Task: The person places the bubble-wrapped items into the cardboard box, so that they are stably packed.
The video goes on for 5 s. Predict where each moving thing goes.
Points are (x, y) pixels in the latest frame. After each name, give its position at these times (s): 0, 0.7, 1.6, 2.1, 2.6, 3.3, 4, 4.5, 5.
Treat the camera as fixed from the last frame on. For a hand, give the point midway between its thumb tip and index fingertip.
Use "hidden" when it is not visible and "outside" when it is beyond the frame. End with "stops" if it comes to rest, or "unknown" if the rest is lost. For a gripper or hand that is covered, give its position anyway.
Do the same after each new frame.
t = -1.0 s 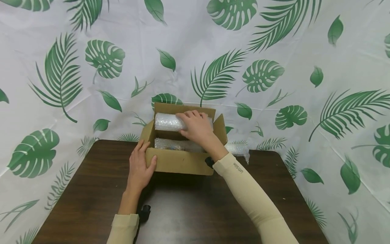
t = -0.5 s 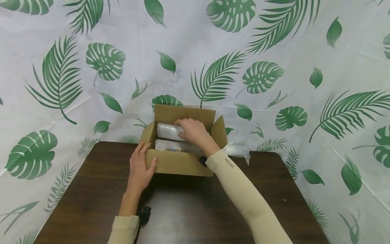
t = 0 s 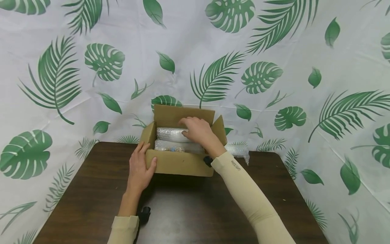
slim white bubble-wrapped item: (233, 150) (233, 150) (229, 152) (228, 153) (234, 150) (247, 120) (213, 113) (180, 133) (176, 145)
right hand: (183, 129) (227, 111) (229, 153) (231, 154) (239, 151) (255, 125) (223, 114) (189, 128) (182, 147)

